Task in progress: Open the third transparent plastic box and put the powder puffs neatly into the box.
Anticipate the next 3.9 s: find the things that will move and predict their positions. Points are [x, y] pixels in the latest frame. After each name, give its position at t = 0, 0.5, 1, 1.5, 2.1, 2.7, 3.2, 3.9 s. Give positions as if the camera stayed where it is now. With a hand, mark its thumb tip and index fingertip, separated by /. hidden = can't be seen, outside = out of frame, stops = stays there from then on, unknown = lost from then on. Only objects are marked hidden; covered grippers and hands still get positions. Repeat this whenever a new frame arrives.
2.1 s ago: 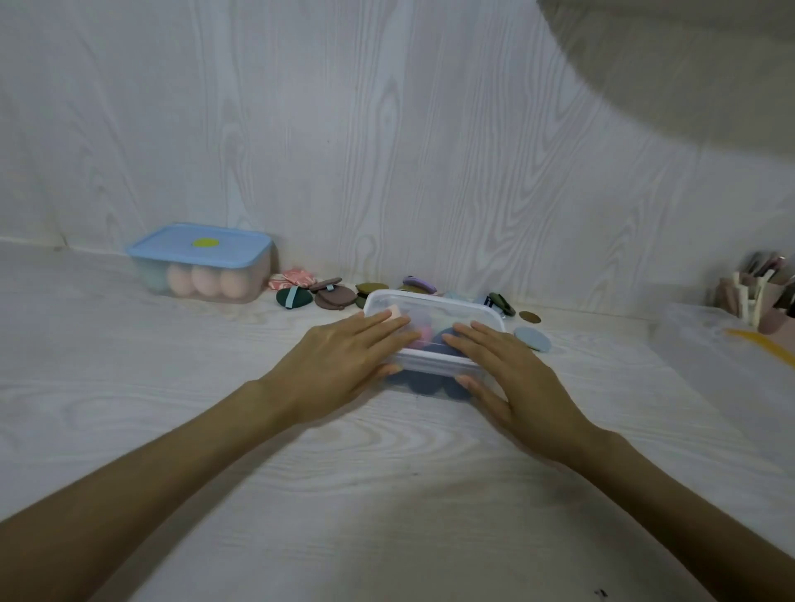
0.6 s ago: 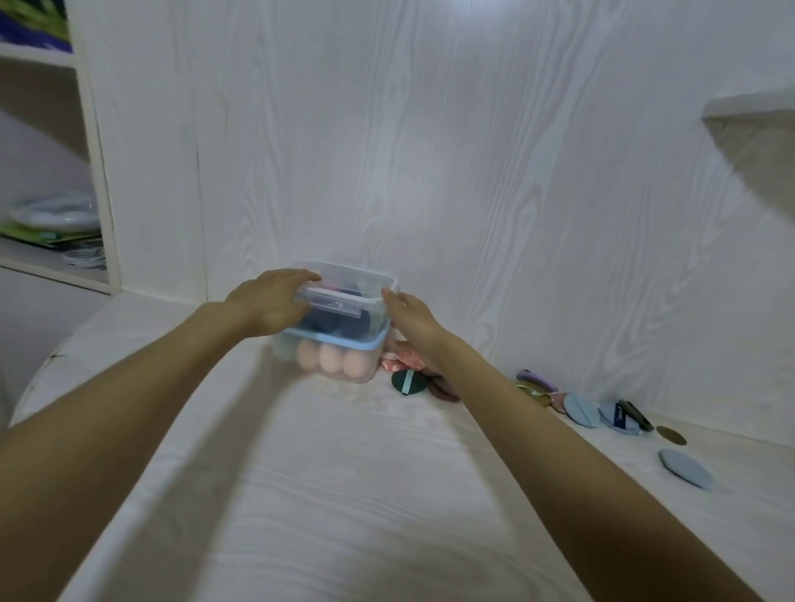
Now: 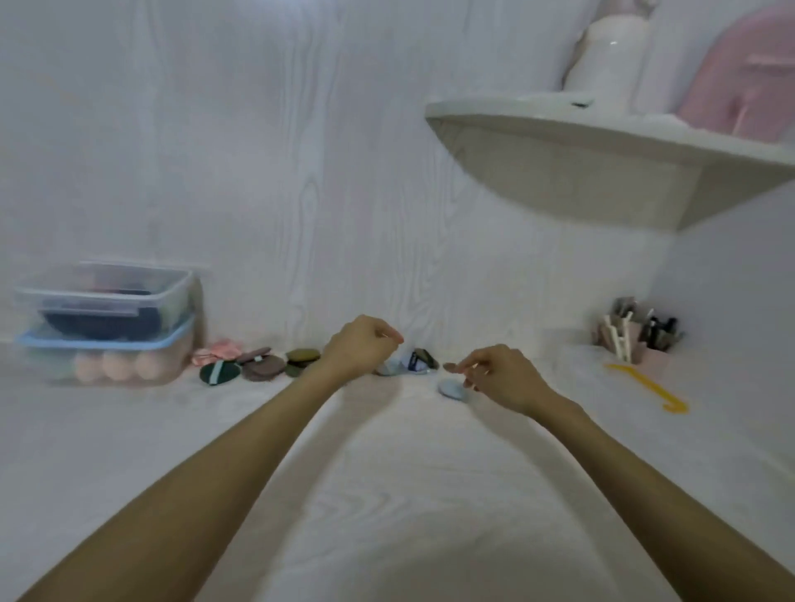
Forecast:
clear box with yellow handle: [621, 400] [621, 400] [570, 398] [512, 384] [493, 357] [262, 398] [261, 431] [240, 434]
left hand: [390, 342]/[404, 340] [589, 404]/[601, 371] [538, 405]/[546, 362] [480, 402]/[464, 345] [456, 378]/[421, 333] [200, 451]/[166, 376] [192, 489]/[172, 403] [187, 497]/[175, 402]
right hand: [470, 372]/[454, 375] [627, 422]/[671, 388] [609, 433]/[614, 383] [566, 421]/[565, 372] [555, 385]/[554, 339] [317, 427]/[336, 365] [310, 433]/[329, 389] [187, 475]/[208, 402]

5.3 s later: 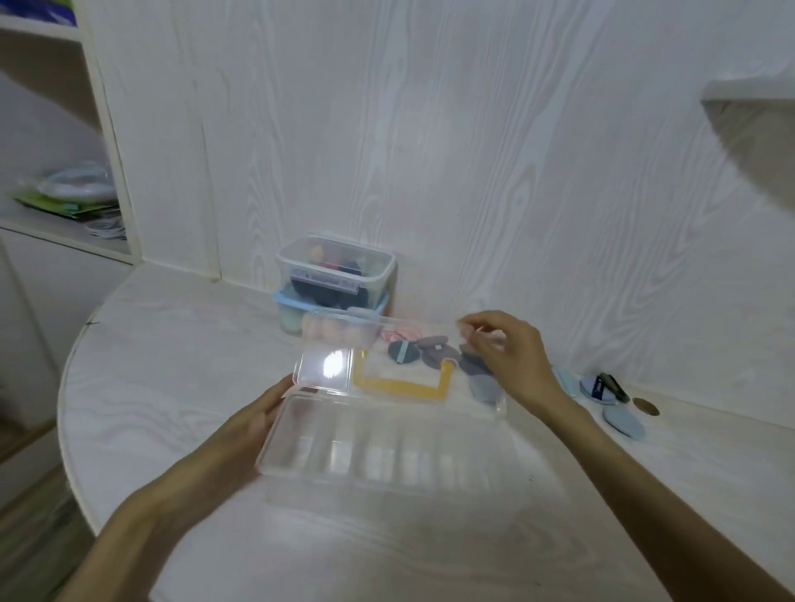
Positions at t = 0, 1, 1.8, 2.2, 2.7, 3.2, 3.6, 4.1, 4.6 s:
clear box with yellow handle: [391, 434] [340, 388] [454, 371] [469, 373] [474, 373] [474, 373] [467, 365] [476, 361] [475, 361]
pink patterned powder puff: [405, 331] hidden hidden [564, 338] [427, 350] [413, 365] [401, 351] [401, 361] [401, 370]
green powder puff with black ribbon: hidden [520, 377] [664, 447] stops
dusty pink powder puff: hidden [550, 394] [680, 448] stops
olive powder puff: hidden [505, 358] [645, 413] stops
purple powder puff: hidden [538, 351] hidden hidden [590, 381] stops
left hand: [320, 444]/[314, 373] [257, 360]/[244, 334] [387, 349]/[375, 334] [394, 361]/[406, 342] [403, 345]/[418, 337] [410, 368]/[415, 337] [414, 382]/[409, 334] [417, 369]/[416, 337] [403, 346]/[403, 328]
right hand: [464, 329]/[458, 327] [428, 349]/[421, 344] [547, 381]/[539, 394] [582, 333]/[576, 328] [429, 338]/[432, 353] [421, 353]/[426, 360] [413, 347]/[414, 352] [408, 348]/[408, 354] [405, 356]/[401, 366]

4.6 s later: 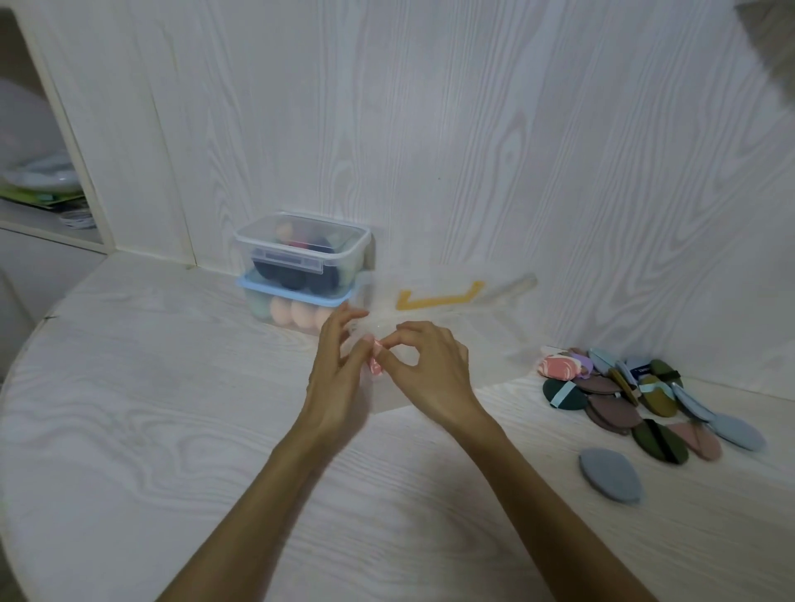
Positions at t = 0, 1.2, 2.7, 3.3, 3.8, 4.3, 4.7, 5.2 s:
clear box with yellow handle: [447, 348] [474, 369] stops
pink patterned powder puff: [376, 357] [372, 357] [398, 383] [393, 372] stops
pink patterned powder puff: [559, 366] [560, 367] [408, 370] [399, 371] stops
round grey-blue powder puff: [610, 474] [610, 474] [610, 474] [610, 474] [610, 474] [610, 474] [618, 480] [428, 346]
left hand: [372, 331]/[373, 310] [393, 360]/[393, 343] [399, 366]/[397, 369] [424, 369]/[406, 360] [407, 378]/[399, 357] [405, 379]/[398, 364] [405, 380]/[399, 367] [407, 378]/[396, 338]
right hand: [374, 342]/[372, 354] [583, 352]/[582, 342] [399, 362]/[404, 370] [426, 352]/[409, 370] [607, 360]/[596, 354] [595, 424]/[609, 400] [604, 472]/[606, 451] [428, 337]/[433, 325]

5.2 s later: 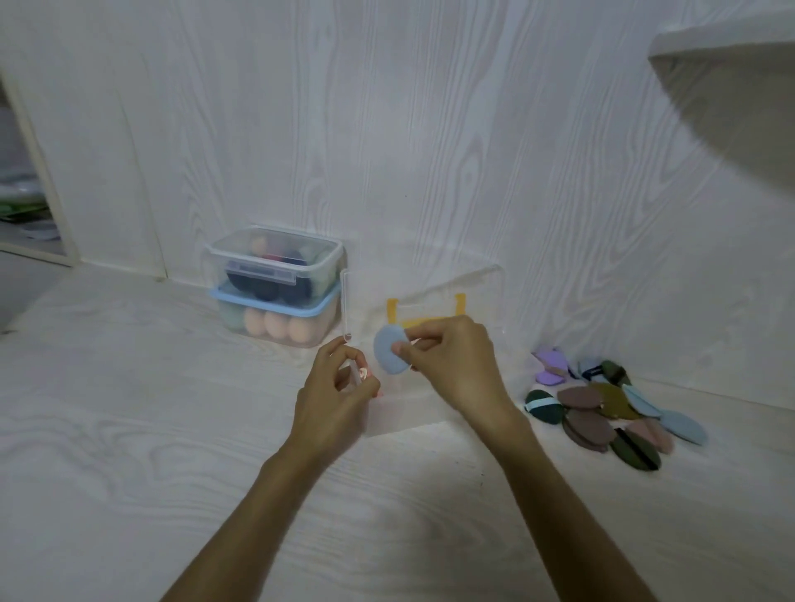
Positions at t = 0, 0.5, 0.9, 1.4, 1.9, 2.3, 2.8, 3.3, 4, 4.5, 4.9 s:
round grey-blue powder puff: [391, 349] [382, 370] [382, 383] stops
light blue powder puff: [641, 401] [641, 401] [641, 401] [641, 401] [638, 401] [645, 385] [408, 355] [397, 376] stops
light blue teardrop powder puff: [576, 367] [576, 367] [576, 367] [576, 367] [576, 367] [576, 367] [576, 367] [576, 367] [570, 355] [567, 348] [423, 346]
left hand: [375, 381]/[365, 344] [377, 376]/[366, 353] [369, 370]/[370, 353] [368, 361]/[375, 355] [374, 378]/[382, 368] [380, 373]/[383, 351] [377, 367]/[395, 354] [402, 372]/[407, 358] [403, 378]/[396, 364] stops
right hand: [394, 341]/[398, 331] [371, 359]/[380, 331] [392, 350]/[375, 345] [448, 338]/[422, 341] [622, 420]/[625, 418] [653, 382]/[649, 401] [418, 337]/[418, 351] [409, 369]/[394, 377] [582, 354]/[572, 343] [586, 356]/[573, 367] [433, 339]/[430, 341]

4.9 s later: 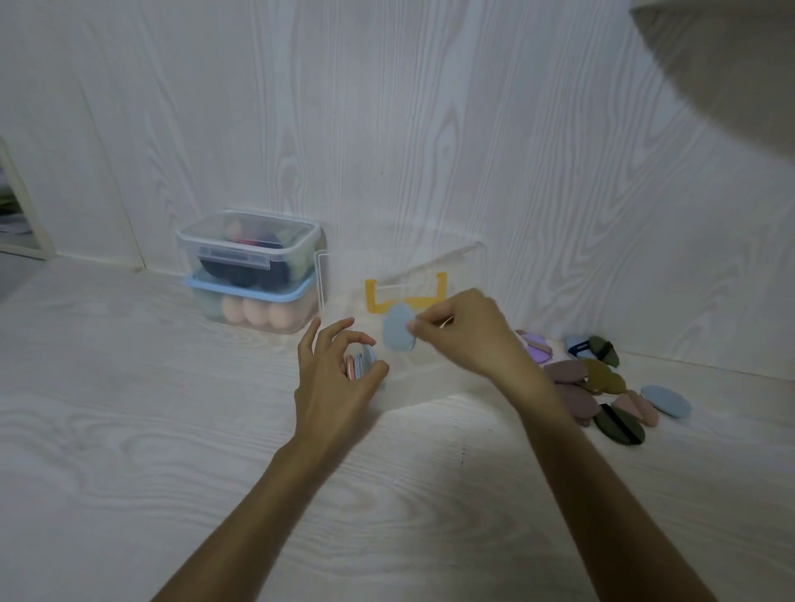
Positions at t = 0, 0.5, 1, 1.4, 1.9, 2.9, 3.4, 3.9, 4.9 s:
light blue teardrop powder puff: [399, 326] [374, 356] stops
blue powder puff with navy ribbon: [579, 348] [579, 348] [579, 348] [575, 346] [572, 344] [383, 351] stops
light blue oval powder puff: [666, 400] [666, 400] [666, 400] [666, 400] [666, 400] [666, 400] [666, 400] [589, 374] [420, 318]
right hand: [410, 319]/[408, 322] [380, 351]/[376, 348] [413, 327]/[400, 349] [577, 355]/[568, 353] [579, 334]/[580, 339] [384, 338]/[384, 338] [401, 323]/[389, 353] [641, 386]/[650, 380] [411, 305]/[425, 308]

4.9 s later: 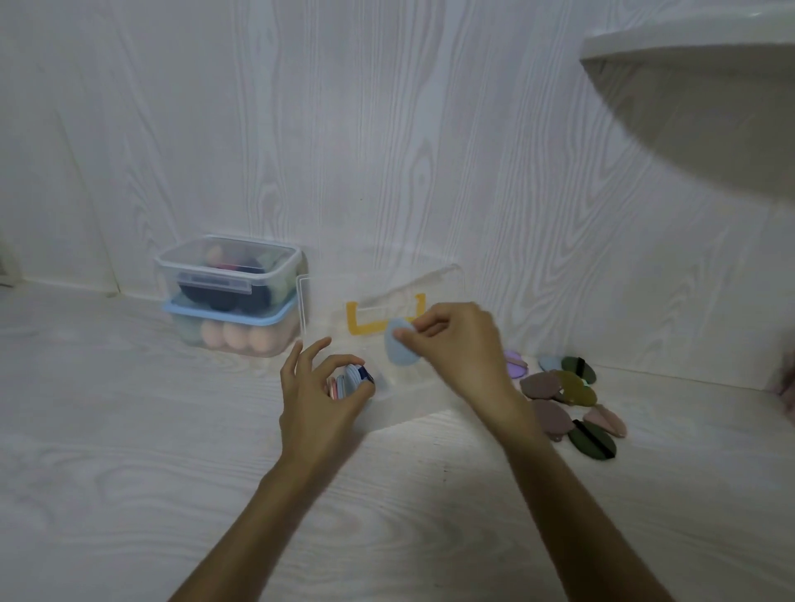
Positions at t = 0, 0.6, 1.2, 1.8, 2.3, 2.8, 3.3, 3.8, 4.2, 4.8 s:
light blue oval powder puff: [400, 341] [371, 361] [371, 372] [370, 372] [371, 372] [367, 374] stops
light blue powder puff with shiny ribbon: [550, 362] [550, 362] [550, 362] [550, 362] [550, 362] [514, 335] [474, 304] [380, 348] [368, 367] [371, 372]
left hand: [371, 385]/[368, 367] [369, 381]/[360, 362] [370, 381]/[367, 364] [369, 379]/[362, 343] [379, 377]/[363, 357] stops
right hand: [391, 328]/[405, 330] [368, 343]/[377, 356] [375, 370]/[369, 374] [370, 365]/[356, 345] [377, 367]/[361, 363] [544, 371]/[559, 367] [497, 292]/[488, 304] [390, 321]/[394, 329] [369, 352]/[384, 390] [372, 358]/[374, 362]

